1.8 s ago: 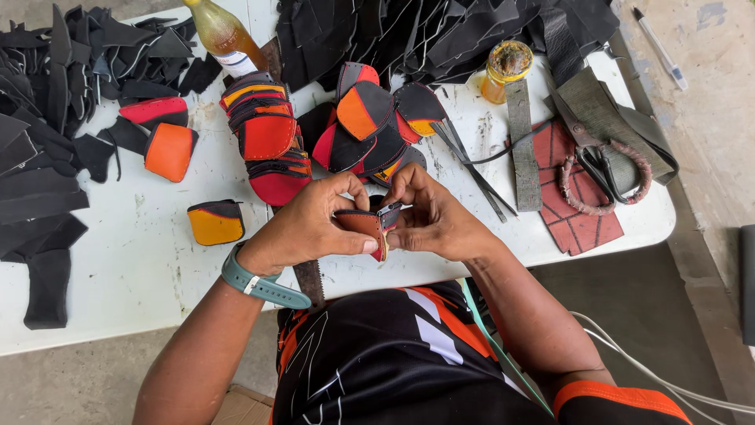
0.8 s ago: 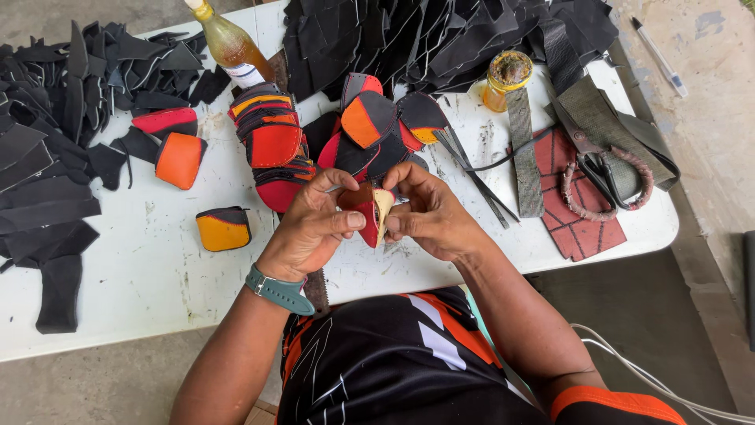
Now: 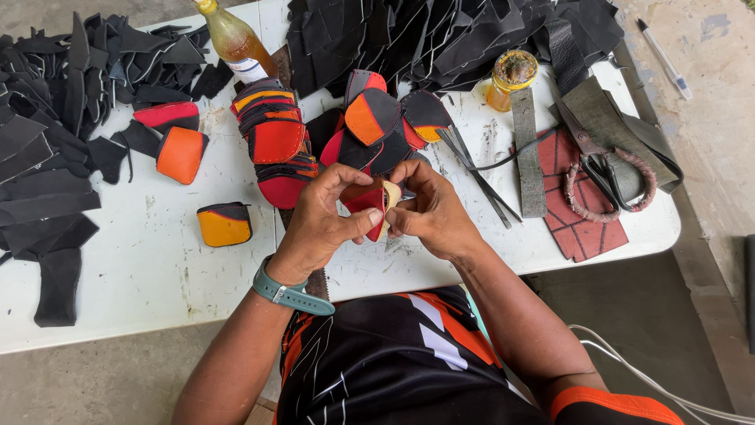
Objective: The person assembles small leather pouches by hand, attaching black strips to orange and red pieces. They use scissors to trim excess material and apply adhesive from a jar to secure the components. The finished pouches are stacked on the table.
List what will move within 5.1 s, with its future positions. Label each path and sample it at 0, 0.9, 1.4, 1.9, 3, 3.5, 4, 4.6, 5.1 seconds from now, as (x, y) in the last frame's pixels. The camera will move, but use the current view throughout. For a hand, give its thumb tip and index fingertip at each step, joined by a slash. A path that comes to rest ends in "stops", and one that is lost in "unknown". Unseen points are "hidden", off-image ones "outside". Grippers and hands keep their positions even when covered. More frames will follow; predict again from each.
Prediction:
red and beige leather pouch: (373, 207) (373, 216) (371, 217) (371, 217) (369, 231) (367, 236) (373, 232) stops
left hand: (375, 214)/(368, 182) (372, 226)/(368, 194) (375, 231)/(370, 196) (377, 234)/(371, 200) (373, 251)/(363, 223) (372, 255)/(371, 210) (364, 224)/(364, 194) (364, 231)/(359, 193) (396, 257)/(381, 228)
right hand: (394, 219)/(393, 182) (391, 223)/(393, 192) (388, 231)/(392, 196) (385, 240)/(389, 200) (383, 253)/(386, 221) (385, 256)/(384, 229) (391, 232)/(388, 204) (389, 241)/(383, 194) (393, 252)/(386, 242)

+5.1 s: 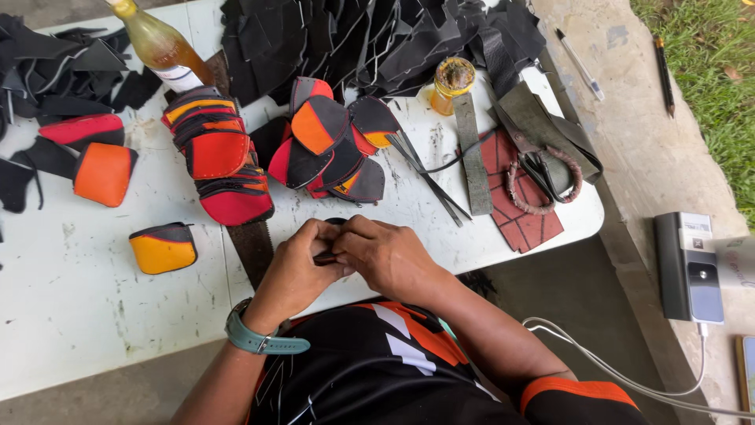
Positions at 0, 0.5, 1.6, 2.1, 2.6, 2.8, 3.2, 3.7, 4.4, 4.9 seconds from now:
red and beige leather pouch: (329, 244) (334, 242) (380, 199) (294, 210) (324, 242) (321, 230) (330, 205) (314, 202) (309, 192) (318, 200)
thin black leather strip: (458, 158) (458, 158) hidden (341, 173) (394, 204) (420, 216) (359, 212) (321, 195) (330, 205) (347, 205)
left hand: (352, 268)/(335, 240) (347, 257)/(338, 237) (391, 189)/(377, 170) (289, 165)/(288, 172) (320, 229)/(317, 219) (309, 224)/(310, 209) (315, 213)/(309, 199) (309, 202)/(311, 186) (315, 211)/(318, 199) (310, 219)/(304, 213)
right hand: (349, 263)/(341, 254) (357, 242)/(349, 230) (424, 166)/(418, 161) (411, 196)/(399, 185) (431, 206)/(416, 188) (417, 217)/(405, 217) (358, 222)/(350, 215) (331, 204)/(334, 200) (338, 216)/(354, 205) (357, 207)/(361, 205)

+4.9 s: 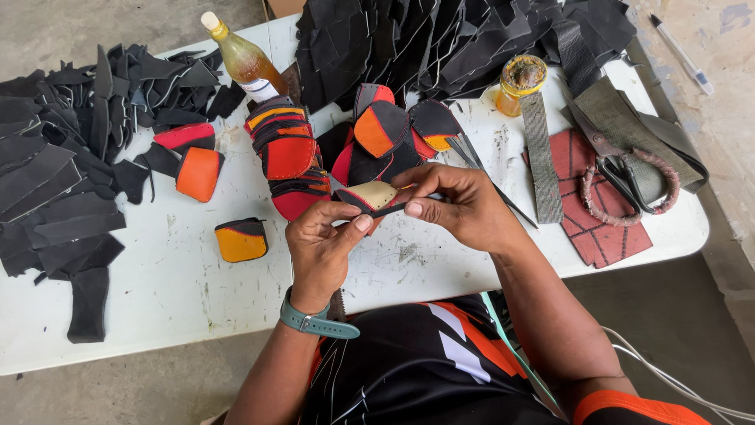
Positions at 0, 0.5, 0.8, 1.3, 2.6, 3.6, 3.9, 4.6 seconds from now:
red and beige leather pouch: (373, 201) (368, 209) (362, 214) (354, 220) (358, 220) (353, 241) (353, 244) (339, 250)
thin black leather strip: (390, 209) (389, 211) (391, 218) (387, 225) (388, 229) (380, 239) (380, 243) (357, 269)
left hand: (365, 219)/(360, 213) (366, 225)/(354, 214) (365, 231)/(352, 221) (352, 239)/(339, 231) (362, 242)/(341, 216) (341, 263)/(327, 238) (340, 269)/(328, 239) (321, 285)/(320, 234)
right hand: (410, 208)/(415, 207) (400, 210)/(402, 209) (407, 215)/(410, 210) (408, 223)/(411, 215) (394, 235)/(396, 225) (400, 228)/(401, 222) (399, 231)/(400, 227) (386, 267)/(394, 255)

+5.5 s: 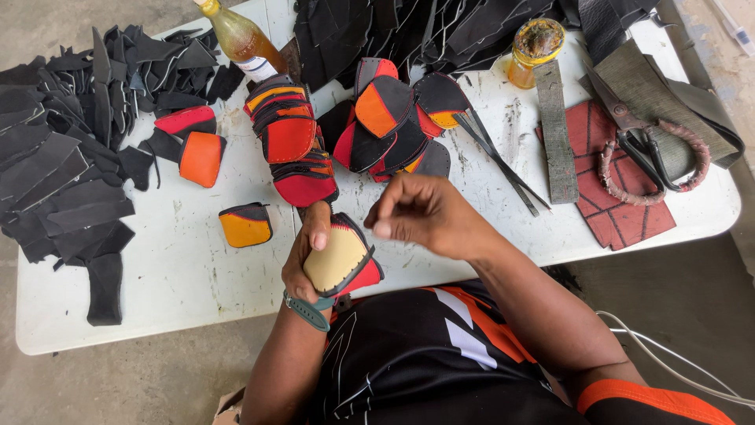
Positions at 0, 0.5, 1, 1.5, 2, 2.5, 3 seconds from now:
red and beige leather pouch: (341, 259) (342, 262) (352, 248) (352, 237) (344, 222) (356, 233) (359, 197)
thin black leather strip: (353, 273) (361, 282) (374, 268) (370, 257) (361, 238) (373, 256) hidden
left hand: (313, 294)/(318, 239) (322, 305)/(345, 212) (336, 285)/(358, 208) (327, 270)/(356, 198) (327, 251)/(345, 186) (335, 267)/(363, 196) (366, 227)/(348, 165)
right hand: (376, 240)/(379, 226) (381, 271)/(367, 226) (374, 272)/(364, 217) (367, 284)/(352, 206) (379, 226)/(381, 195) (383, 255)/(364, 182) (376, 220)/(371, 177)

